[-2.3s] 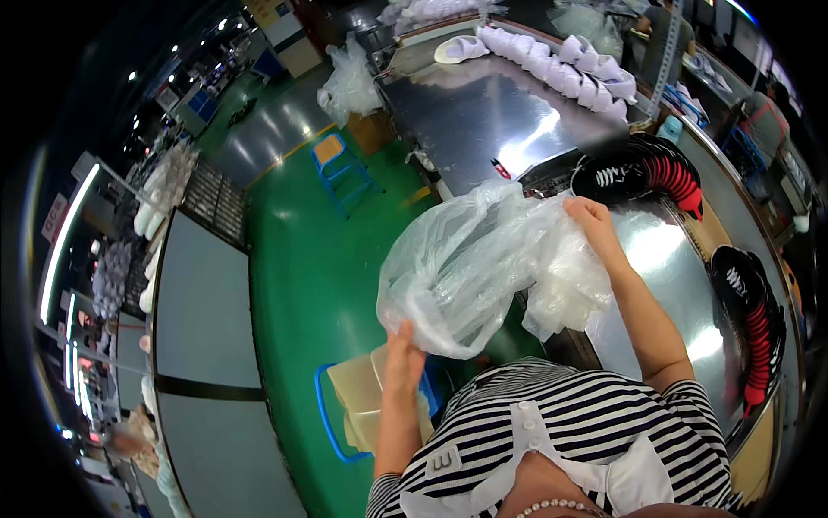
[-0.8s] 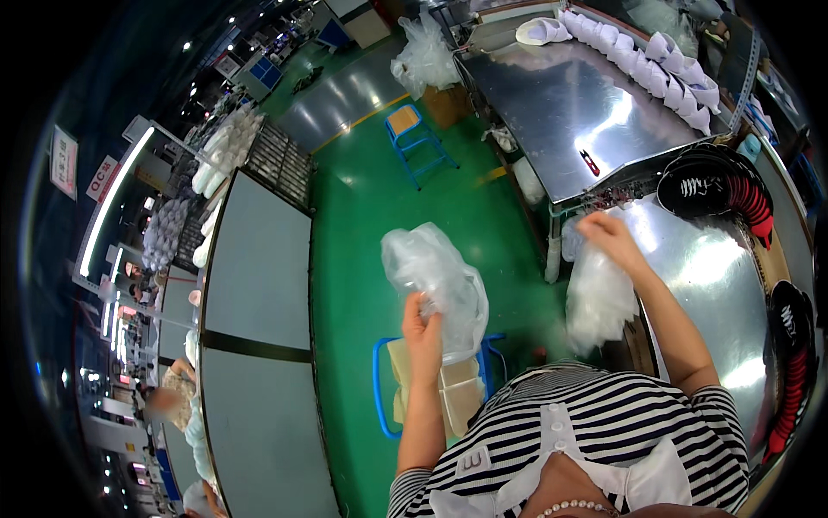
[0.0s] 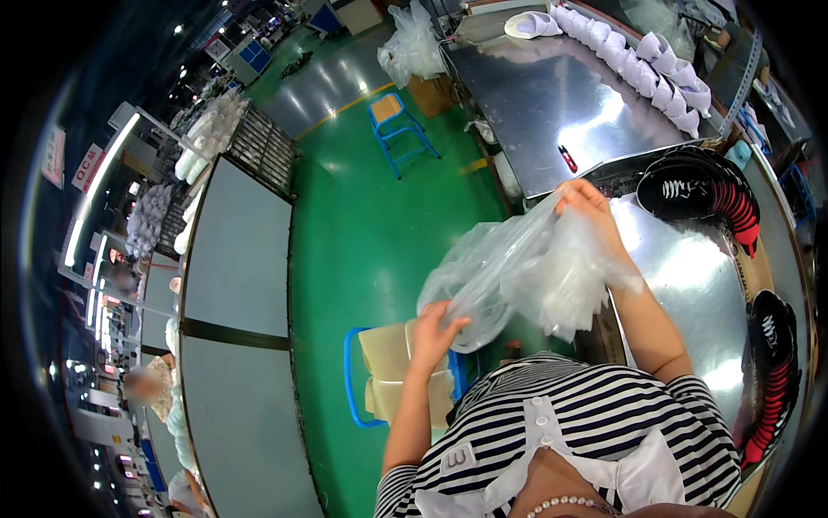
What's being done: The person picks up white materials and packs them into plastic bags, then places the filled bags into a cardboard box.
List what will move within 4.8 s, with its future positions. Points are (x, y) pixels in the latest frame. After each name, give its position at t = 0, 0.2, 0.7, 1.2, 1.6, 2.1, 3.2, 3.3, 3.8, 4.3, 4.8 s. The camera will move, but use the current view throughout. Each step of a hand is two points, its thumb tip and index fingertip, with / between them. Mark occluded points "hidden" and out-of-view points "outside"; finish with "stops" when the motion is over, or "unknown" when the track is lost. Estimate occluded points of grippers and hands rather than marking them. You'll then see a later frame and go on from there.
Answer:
large clear plastic bag: (481, 278) (502, 298) (499, 290) (476, 278) (473, 252) (447, 278) (458, 299) (440, 303) (382, 279) (465, 326) (436, 251)
bundle of folded plastic bags: (567, 278) (598, 302) (628, 321) (644, 282) (547, 329) (578, 294) (595, 293) (570, 307) (463, 205) (516, 239) (570, 276)
left hand: (460, 323)/(452, 304) (464, 326)/(450, 306) (423, 313)/(433, 311) (402, 295)/(419, 280) (414, 287)/(432, 269) (378, 310)/(385, 305) (401, 296)/(398, 290) (386, 304)/(382, 299) (288, 288)/(291, 288) (423, 330)/(424, 331) (408, 364)/(408, 357)
right hand: (566, 196)/(558, 197) (584, 212)/(576, 219) (634, 247)/(624, 256) (636, 221)/(629, 205) (497, 293)/(510, 281) (539, 235)/(536, 243) (559, 268)/(546, 226) (535, 284)/(520, 248) (441, 162)/(441, 162) (482, 201)/(484, 196) (556, 258)/(555, 254)

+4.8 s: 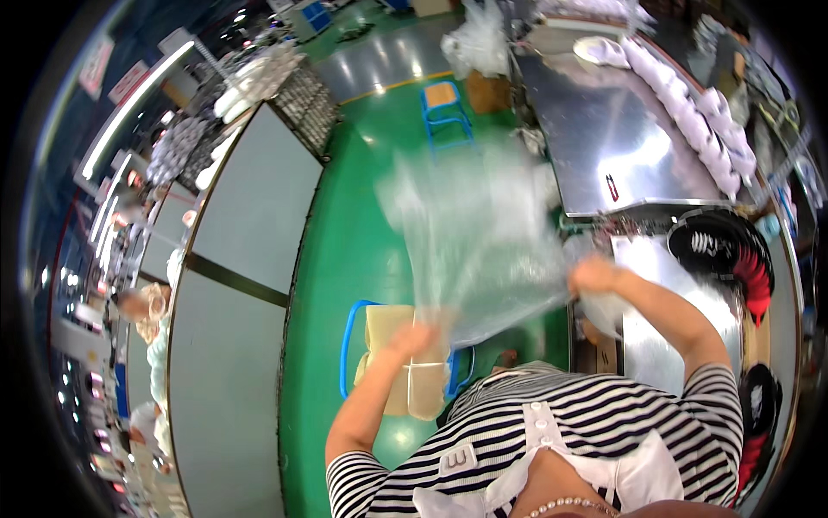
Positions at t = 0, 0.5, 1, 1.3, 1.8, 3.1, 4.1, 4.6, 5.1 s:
large clear plastic bag: (481, 246) (520, 261) (604, 207) (554, 205) (498, 234) (534, 341) (596, 395) (596, 369) (571, 356)
bundle of folded plastic bags: (600, 304) (688, 265) (761, 266) (716, 281) (585, 315) (628, 401) (685, 463) (637, 425) (631, 437)
left hand: (423, 349)/(424, 342) (391, 267)/(380, 202) (400, 240)/(419, 201) (489, 272)/(489, 270) (457, 245)/(463, 249) (468, 381)/(463, 332) (592, 405)/(598, 407) (554, 332)/(559, 331) (555, 321)/(560, 329)
right hand: (592, 284)/(591, 280) (650, 210)/(651, 209) (745, 169)/(733, 160) (711, 215)/(694, 196) (562, 274)/(550, 278) (602, 370)/(599, 384) (686, 405)/(672, 407) (605, 396)/(600, 390) (596, 384)/(594, 387)

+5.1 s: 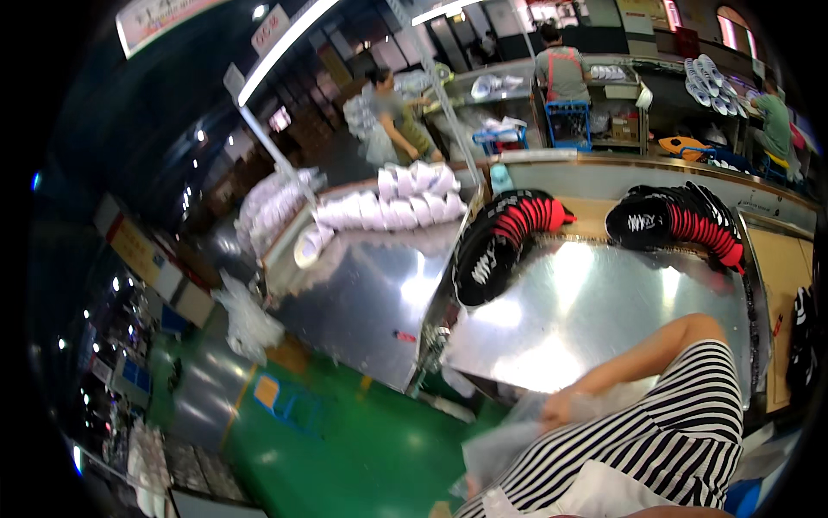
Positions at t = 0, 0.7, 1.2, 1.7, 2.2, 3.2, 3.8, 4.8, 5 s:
large clear plastic bag: (505, 447) (439, 386) (475, 472) (489, 452) (493, 492) (459, 485) (498, 481) (458, 474) (434, 474)
bundle of folded plastic bags: (608, 401) (549, 382) (586, 413) (540, 390) (560, 431) (544, 423) (562, 422) (493, 431) (460, 404)
left hand: (466, 451)/(481, 443) (419, 453)/(408, 435) (449, 456)/(450, 446) (514, 488)/(520, 467) (517, 493)/(525, 475) (450, 504)/(436, 482) (483, 483)/(502, 466) (460, 473)/(440, 453) (431, 468)/(423, 459)
right hand: (536, 436)/(544, 432) (492, 393)/(486, 383) (534, 446)/(512, 443) (477, 410)/(469, 400) (501, 480)/(503, 493) (496, 466)/(483, 466) (502, 472)/(516, 476) (439, 452)/(425, 443) (405, 382)/(407, 373)

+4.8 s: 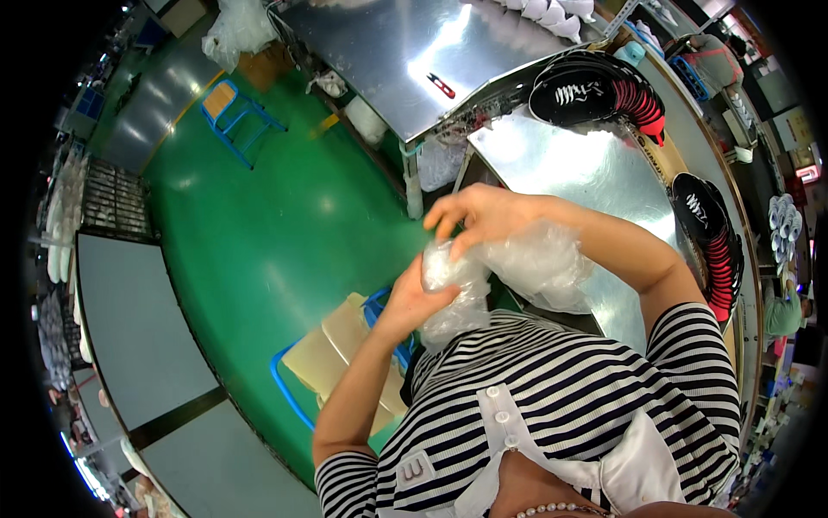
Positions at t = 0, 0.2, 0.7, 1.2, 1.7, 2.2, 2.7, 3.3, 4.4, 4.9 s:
large clear plastic bag: (453, 291) (409, 273) (455, 250) (428, 262) (443, 284) (478, 276) (540, 177) hidden hidden hidden
bundle of folded plastic bags: (541, 265) (513, 206) (492, 213) (454, 248) (458, 275) (488, 272) (542, 174) hidden hidden hidden
left hand: (454, 291)/(433, 249) (412, 263)/(402, 245) (461, 232)/(439, 204) (426, 269)/(417, 244) (440, 285)/(440, 268) (465, 279)/(447, 259) (483, 302)/(481, 295) (494, 293)/(492, 287) (490, 316)/(490, 312) (477, 321)/(474, 317)
right hand: (457, 251)/(436, 227) (466, 135)/(469, 126) (406, 163)/(411, 152) (450, 244)/(444, 218) (480, 249)/(452, 264) (489, 266)/(499, 256) (543, 175)/(549, 159) (527, 178)/(529, 169) (507, 202)/(507, 194) (493, 199)/(497, 178)

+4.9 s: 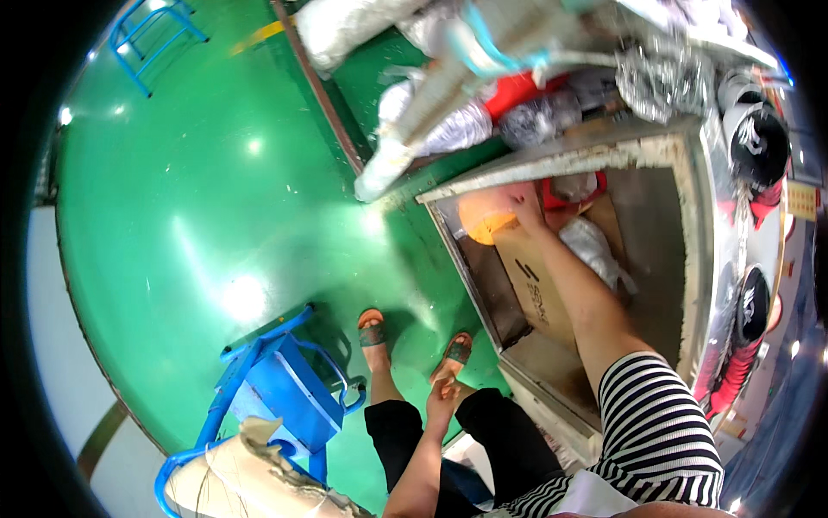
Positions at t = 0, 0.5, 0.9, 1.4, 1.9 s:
translucent plastic sheet: (489, 208) (463, 208) hidden hidden hidden
tied bag of white laces: (435, 119) (435, 119) (435, 119) (426, 119) (364, 100)
left hand: (451, 392)/(445, 382) (396, 389)/(393, 379) (364, 357)/(363, 350) (375, 338)/(377, 333) (386, 355)/(387, 349)
right hand: (497, 198)/(514, 170) (363, 242)/(362, 230) (360, 111)/(367, 100) (435, 102)/(449, 85) (397, 83)/(409, 80)

